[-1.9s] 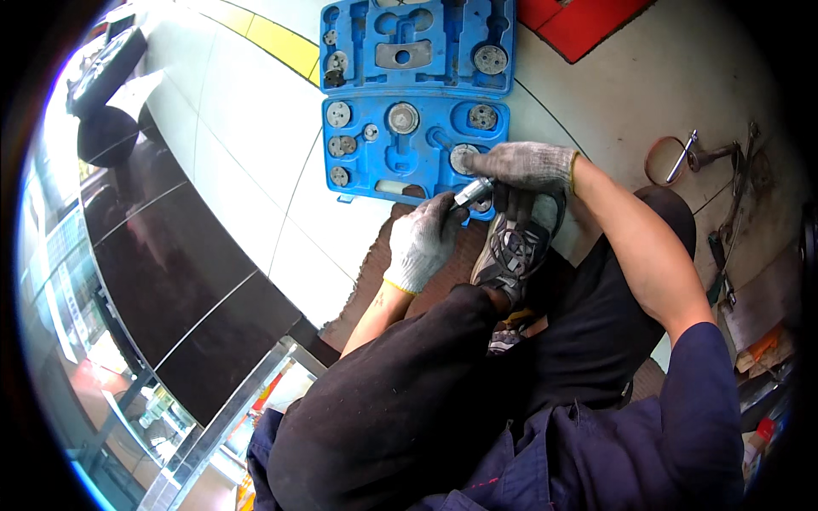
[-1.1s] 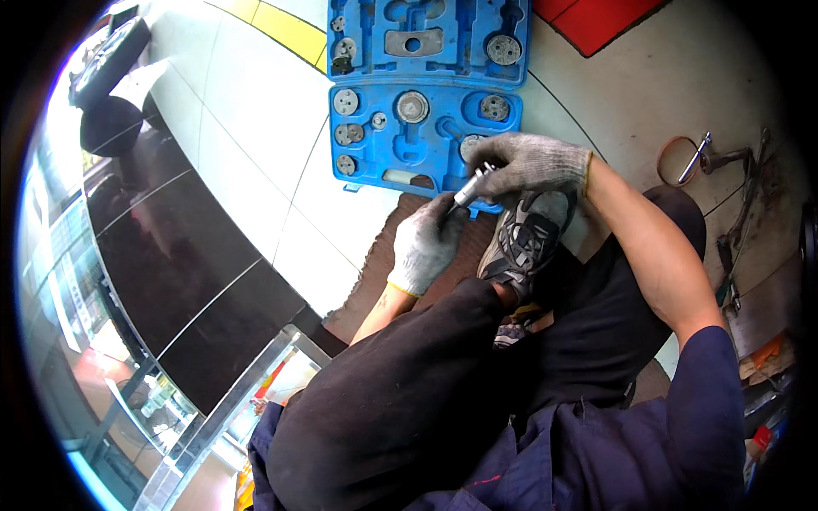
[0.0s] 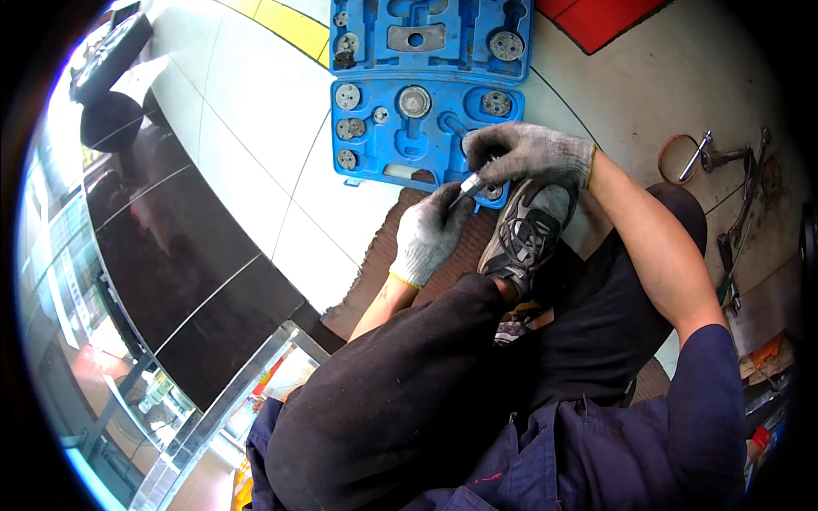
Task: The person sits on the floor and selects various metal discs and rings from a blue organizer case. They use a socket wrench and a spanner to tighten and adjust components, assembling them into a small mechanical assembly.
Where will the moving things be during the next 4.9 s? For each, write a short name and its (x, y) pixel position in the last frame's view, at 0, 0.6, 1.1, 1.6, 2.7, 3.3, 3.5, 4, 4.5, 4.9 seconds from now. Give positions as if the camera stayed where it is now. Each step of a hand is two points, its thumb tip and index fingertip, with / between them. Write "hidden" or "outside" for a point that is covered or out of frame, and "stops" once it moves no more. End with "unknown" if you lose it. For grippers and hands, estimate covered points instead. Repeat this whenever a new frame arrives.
piston wind-back spindle with silver sleeve: (463, 194) (463, 196) (458, 185) (467, 193) (390, 161) (355, 29) (374, 10) (353, 27) (371, 11) (364, 11)
left hand: (470, 202)/(461, 190) (471, 201)/(458, 177) (470, 198)/(456, 176) (467, 203)/(459, 187) (399, 172)/(423, 179) (353, 47)/(355, 54) (366, 57)/(361, 51) (334, 67)/(333, 54) (380, 21)/(350, 3) (380, 18)/(356, 1)
right hand: (477, 169)/(480, 170) (473, 169)/(474, 167) (476, 155)/(477, 159) (475, 154)/(481, 169) (478, 138)/(473, 127) (476, 123)/(469, 102) (484, 112)/(475, 93) (454, 119)/(452, 103) (462, 102)/(459, 93) (655, 64)/(649, 45)

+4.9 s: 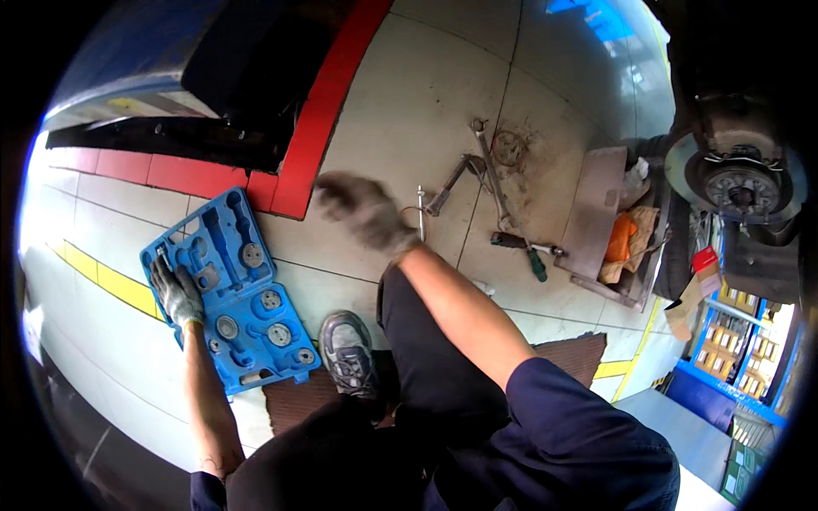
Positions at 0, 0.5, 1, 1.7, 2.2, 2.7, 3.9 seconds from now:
left hand: (179, 264)/(158, 254) (197, 282)/(175, 271) (218, 306)/(198, 294) (215, 312)/(196, 300) (215, 312)/(196, 300) (215, 312)/(197, 300) (221, 307)/(198, 296)
right hand: (333, 199)/(324, 186) (528, 247)/(527, 245) (499, 270)/(522, 258) unknown

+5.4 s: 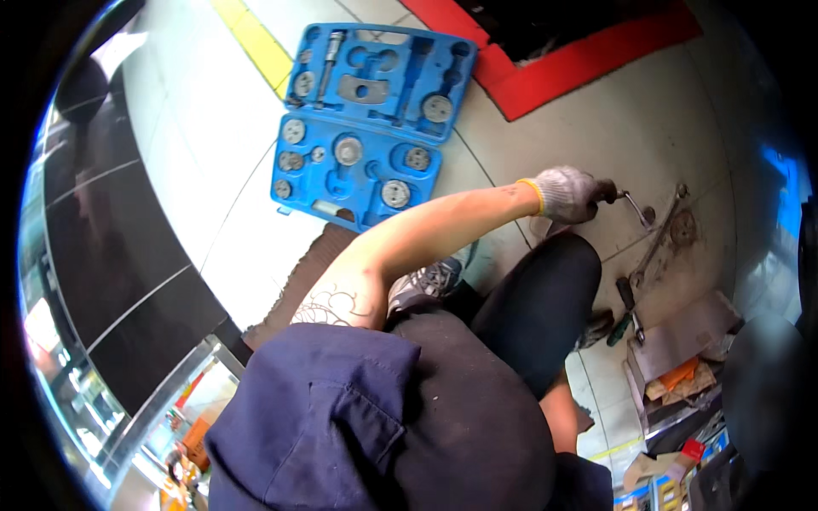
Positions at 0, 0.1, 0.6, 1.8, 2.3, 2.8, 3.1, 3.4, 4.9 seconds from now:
dark wind-back spindle with sliding T-handle: (601, 193) (592, 171) (448, 117) (448, 279) (469, 268) (437, 286) (445, 278) (454, 269) (494, 305)
left hand: (596, 214)/(607, 194) (579, 200)/(588, 170) (465, 126)/(475, 143) (471, 263)/(479, 269) (476, 260)/(485, 261) (444, 308)/(453, 288) (471, 327)/(476, 317) (460, 313)/(468, 303) (492, 322)/(499, 309)

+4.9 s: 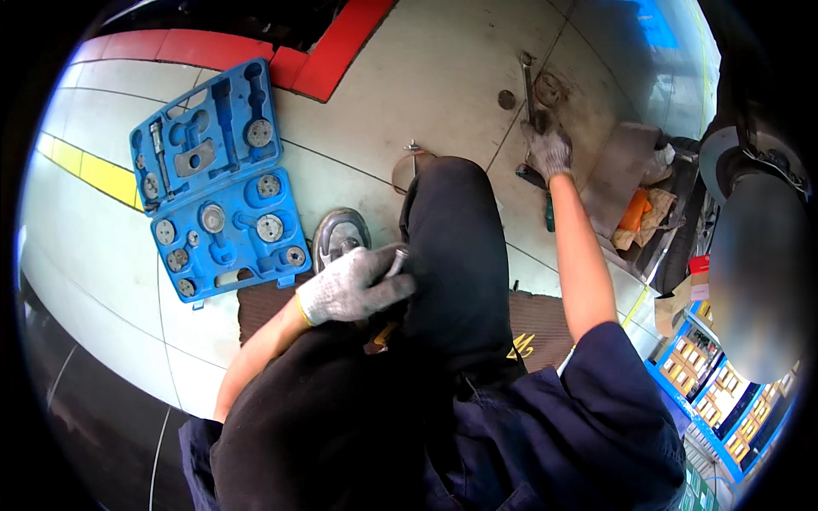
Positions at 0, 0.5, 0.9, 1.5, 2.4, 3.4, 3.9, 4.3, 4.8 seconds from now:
dark wind-back spindle with sliding T-handle: (394, 264) (360, 234) (360, 226) (381, 238) (397, 206) (385, 195) (390, 180) (382, 179) (406, 148)
long combination spanner: (530, 105) (525, 113) (492, 167) (433, 225) (438, 302) (419, 285) (423, 273) (416, 259) (433, 207)
left hand: (409, 281)/(412, 266) (369, 242)/(362, 224) (384, 236)/(373, 224) (400, 261)/(395, 245) (412, 181)/(407, 183) (387, 157)/(384, 167) (388, 164)/(388, 157) (386, 194)/(384, 183) (401, 157)/(393, 155)
right hand: (524, 122)/(543, 119) (513, 118)/(535, 113) (521, 169)/(497, 149) (495, 203)/(470, 192) (482, 323)/(456, 280) (471, 310)/(461, 275) (467, 300)/(461, 268) (459, 285)/(455, 255) (492, 198)/(474, 181)

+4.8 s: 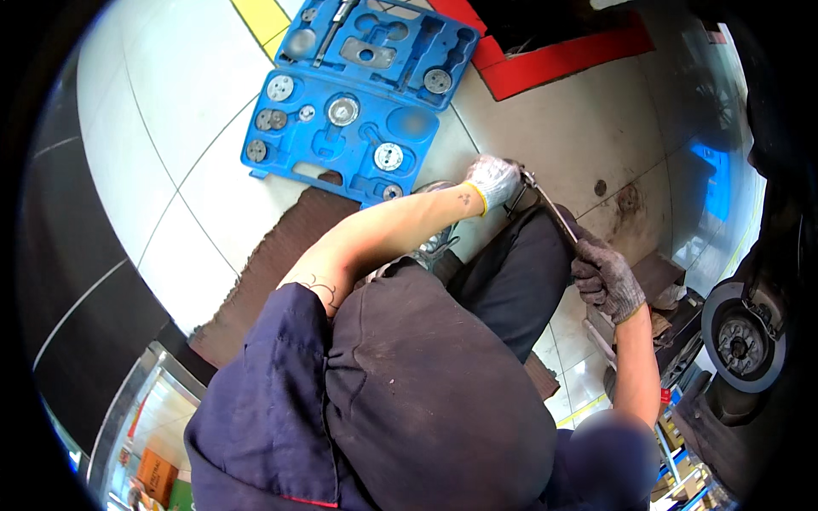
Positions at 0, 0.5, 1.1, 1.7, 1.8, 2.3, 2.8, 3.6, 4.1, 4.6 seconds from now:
dark wind-back spindle with sliding T-handle: (516, 175) (517, 161) (522, 178) (495, 144) (489, 143) (486, 141) (485, 134) (490, 141) (489, 148) (499, 159)
long combination spanner: (562, 224) (565, 229) (568, 245) (553, 192) (555, 187) (542, 195) (511, 184) (535, 87) (541, 126) (554, 167)
left hand: (510, 179)/(502, 173) (513, 174)/(512, 160) (522, 183)/(530, 174) (490, 153)/(499, 136) (486, 153)/(492, 136) (491, 144)/(493, 127) (487, 137)/(493, 126) (492, 141)/(495, 124) (499, 155)/(498, 133) (504, 166)/(504, 151)
right hand: (580, 245)/(567, 227) (579, 252)/(569, 231) (579, 278)/(572, 259) (573, 225)/(571, 201) (575, 224)/(573, 200) (542, 227)/(554, 201) (509, 223)/(509, 199) (558, 12)/(548, 23) (582, 79)/(576, 78) (585, 169)/(589, 173)

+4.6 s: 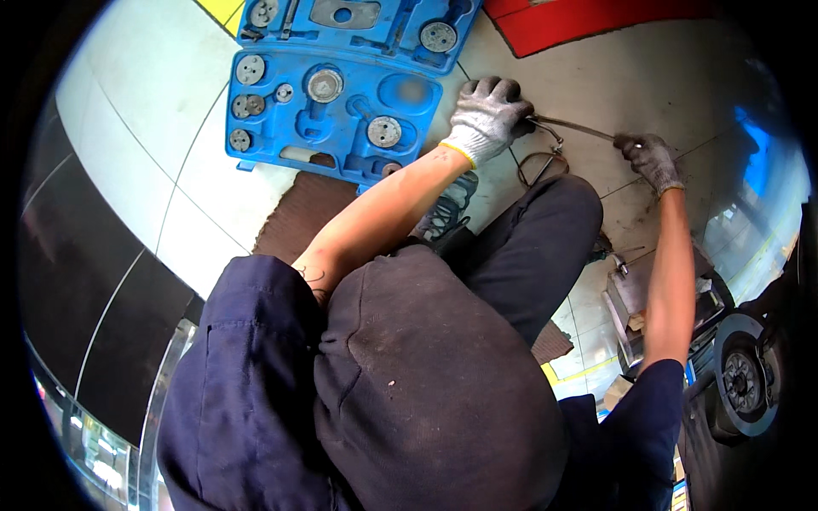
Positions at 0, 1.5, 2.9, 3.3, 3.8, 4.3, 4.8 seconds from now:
dark wind-back spindle with sliding T-handle: (521, 121) (524, 121) (523, 119) (528, 133) (518, 143) (528, 155) (526, 149)
long combination spanner: (588, 129) (615, 139) (596, 116) (583, 148) (573, 175) (574, 193) (584, 194)
left hand: (528, 130)/(528, 112) (523, 127)/(528, 122) (514, 122)/(529, 119) (520, 136)/(535, 130) (516, 144)/(527, 123) (522, 161)/(533, 150) (531, 147)/(535, 142)
right hand: (624, 139)/(627, 142) (664, 163)/(658, 141) (626, 125)/(629, 117) (601, 165)/(613, 157) (593, 198)/(600, 194) (597, 218)/(589, 213) (605, 220)/(604, 211)

